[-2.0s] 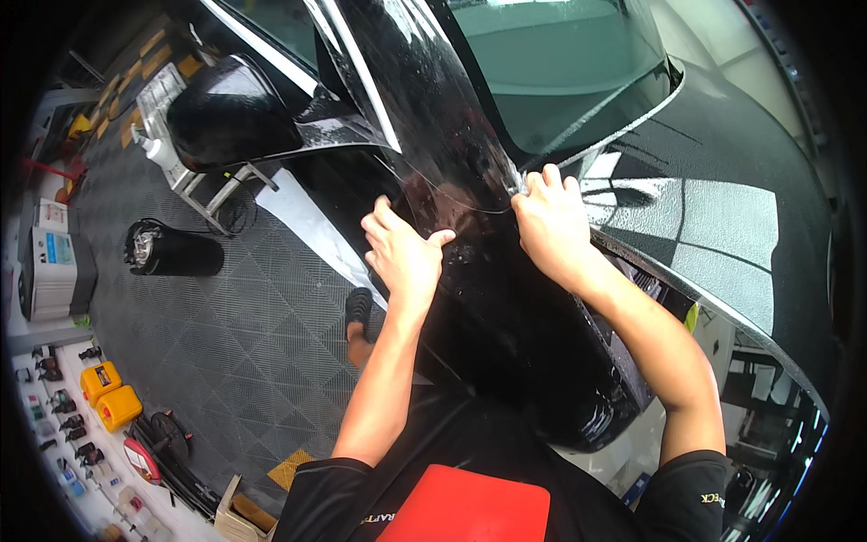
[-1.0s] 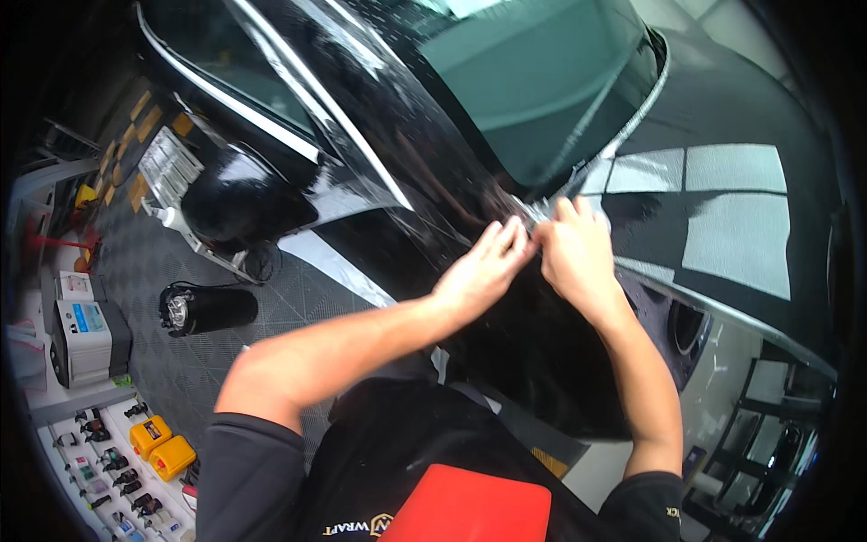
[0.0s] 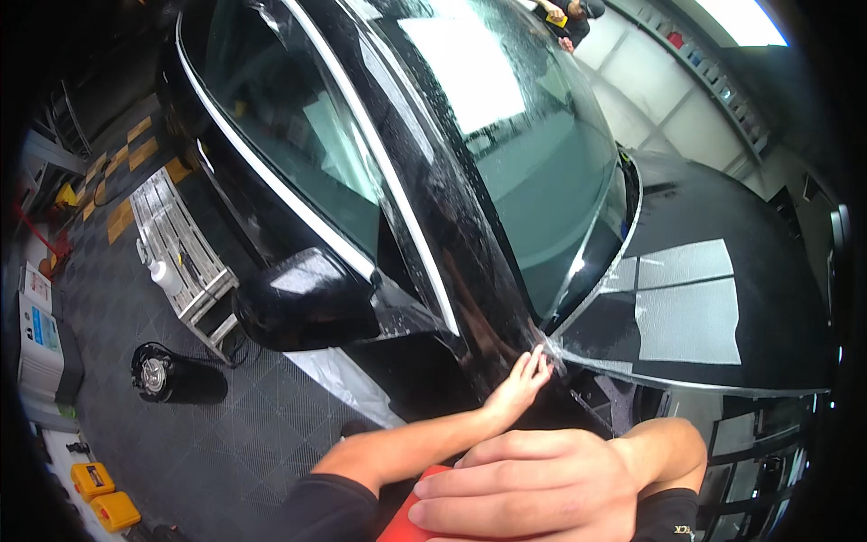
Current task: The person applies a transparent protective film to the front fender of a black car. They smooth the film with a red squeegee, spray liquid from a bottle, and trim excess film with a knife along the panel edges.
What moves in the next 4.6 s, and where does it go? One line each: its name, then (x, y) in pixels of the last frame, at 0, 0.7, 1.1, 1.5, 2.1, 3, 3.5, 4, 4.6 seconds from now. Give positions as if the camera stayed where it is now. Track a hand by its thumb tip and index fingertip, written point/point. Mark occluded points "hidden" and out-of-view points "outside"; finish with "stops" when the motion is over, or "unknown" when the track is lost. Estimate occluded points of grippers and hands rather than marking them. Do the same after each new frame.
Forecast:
red squeegee: (409, 515) (337, 34) (390, 57) (472, 212) (356, 52) (472, 285) (443, 218) (429, 217) (482, 327)
right hand: outside/(464, 540) (401, 53)/(376, 44) (430, 70)/(405, 66) (471, 204)/(452, 183) (407, 77)/(379, 58) (472, 254)/(438, 236) (448, 228)/(424, 210) (459, 236)/(443, 223) (478, 328)/(465, 312)

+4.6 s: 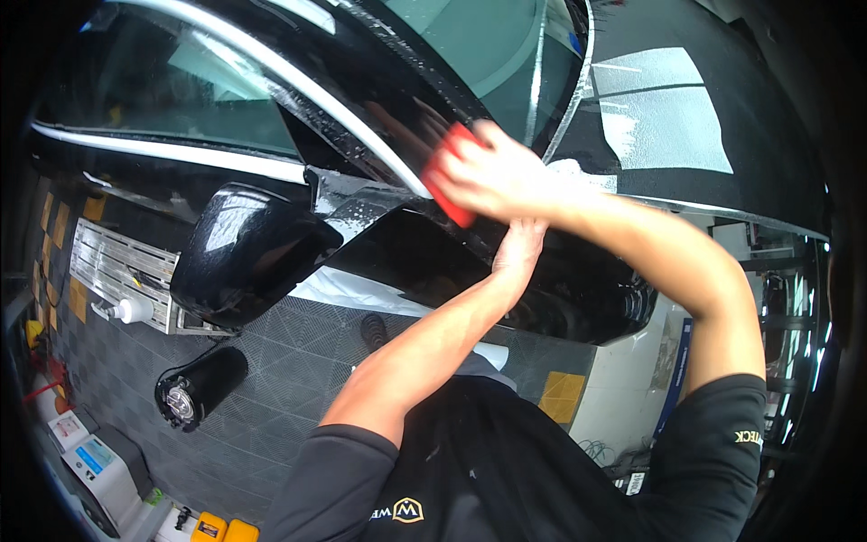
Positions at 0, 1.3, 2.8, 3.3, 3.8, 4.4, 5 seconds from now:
red squeegee: (454, 176) (459, 241) (443, 185) (461, 180) (443, 143) (488, 227) (493, 244)
left hand: (519, 222)/(529, 190) (524, 229)/(537, 200) (520, 223)/(542, 194) (525, 227)/(542, 196) (527, 228)/(547, 197) (487, 272)/(501, 251) (483, 218)/(517, 196)
right hand: (453, 185)/(429, 173) (466, 223)/(450, 204) (461, 194)/(458, 180) (489, 176)/(478, 169) (475, 168)/(465, 161) (508, 229)/(501, 221) (503, 250)/(508, 244)

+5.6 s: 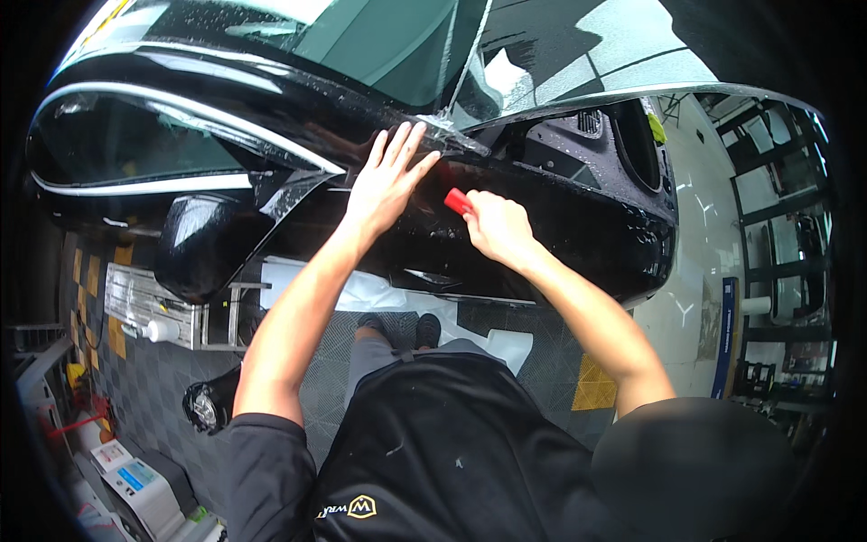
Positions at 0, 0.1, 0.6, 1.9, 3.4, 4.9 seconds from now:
red squeegee: (459, 203) (476, 186) (464, 185) (365, 179) (325, 94) (373, 189)
left hand: (409, 184)/(435, 152) (412, 197)/(425, 163) (410, 255)/(413, 213) (351, 190)/(350, 186) (338, 219)/(349, 176) (325, 204)/(331, 149)
right hand: (471, 219)/(477, 212) (475, 201)/(482, 196) (460, 181)/(470, 180) (376, 186)/(377, 182) (331, 103)/(315, 89) (388, 184)/(385, 178)

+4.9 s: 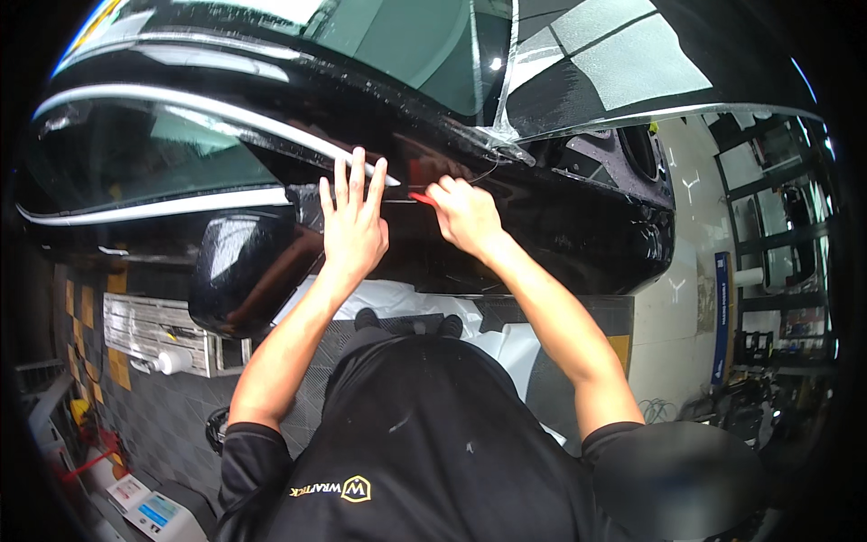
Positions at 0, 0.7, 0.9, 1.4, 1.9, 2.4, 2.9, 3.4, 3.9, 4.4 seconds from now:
red squeegee: (424, 199) (450, 185) (453, 180) (461, 176) (466, 150) (449, 176) (441, 141) (412, 128) (401, 137) (387, 134)
left hand: (373, 217)/(383, 160) (480, 147)/(471, 134) (482, 139)/(485, 136) (501, 146)/(490, 145) (492, 140)/(487, 136) (459, 140)/(460, 132) (461, 131)/(459, 131) (390, 88)/(395, 90) (192, 39)/(206, 12) (103, 177)/(97, 141)
right hand: (439, 194)/(437, 188) (452, 201)/(450, 169) (456, 194)/(459, 166) (463, 190)/(465, 163) (482, 166)/(477, 147) (462, 188)/(456, 158) (456, 156)/(450, 135) (433, 142)/(423, 126) (417, 147)/(406, 125) (407, 143)/(391, 111)

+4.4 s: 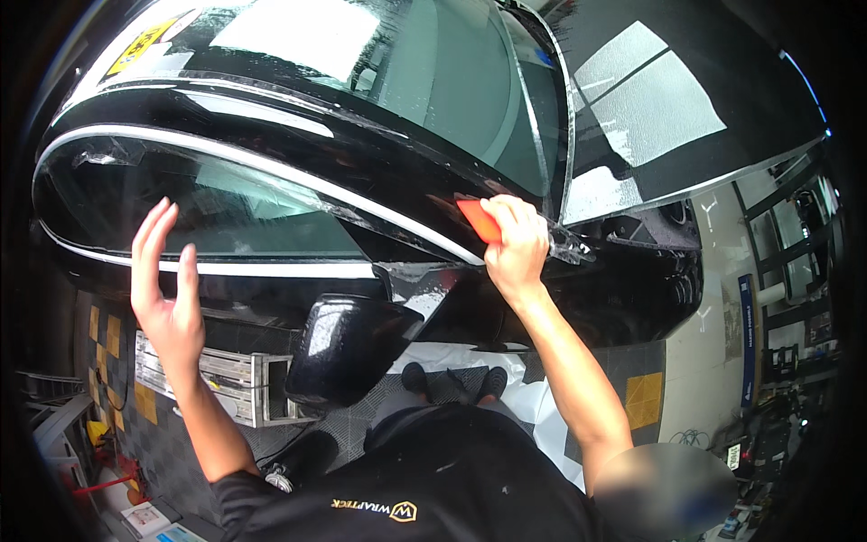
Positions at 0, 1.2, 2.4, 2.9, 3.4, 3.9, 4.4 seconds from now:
red squeegee: (480, 220) (297, 146) (530, 274) (549, 276) (476, 242) (223, 153) (129, 116)
left hand: (185, 247)/(175, 204) (165, 344)/(140, 311) (171, 327)/(159, 275) (227, 415)/(200, 339) (226, 254)/(220, 213) (183, 240)/(174, 194) (141, 232)/(133, 197)
right hand: (496, 228)/(485, 198) (299, 174)/(314, 175) (530, 270)/(524, 278) (547, 265)/(541, 276) (484, 256)/(467, 236) (245, 151)/(220, 136) (157, 101)/(149, 100)

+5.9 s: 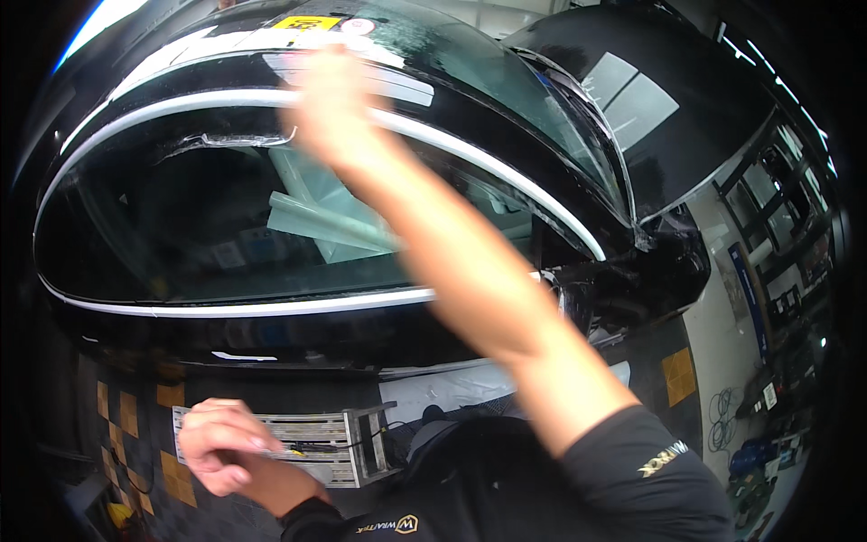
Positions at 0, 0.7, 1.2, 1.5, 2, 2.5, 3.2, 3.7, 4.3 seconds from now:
red squeegee: hidden (131, 106) (304, 59) (460, 64) (556, 135) (594, 175) (552, 158) (610, 212) (615, 238)
left hand: (260, 484)/(268, 441) (325, 488)/(322, 435) (364, 412)/(363, 367) (286, 413)/(272, 367) (370, 76)/(363, 56) (376, 80)/(376, 62) (494, 149)/(491, 118) (553, 200)/(551, 158) (600, 257)/(611, 220)
right hand: (303, 103)/(312, 89) (153, 142)/(159, 120) (264, 44)/(261, 38) (465, 72)/(465, 60) (561, 147)/(561, 140) (590, 186)/(588, 174) (565, 181)/(563, 170) (612, 228)/(615, 213) (617, 253)/(620, 234)

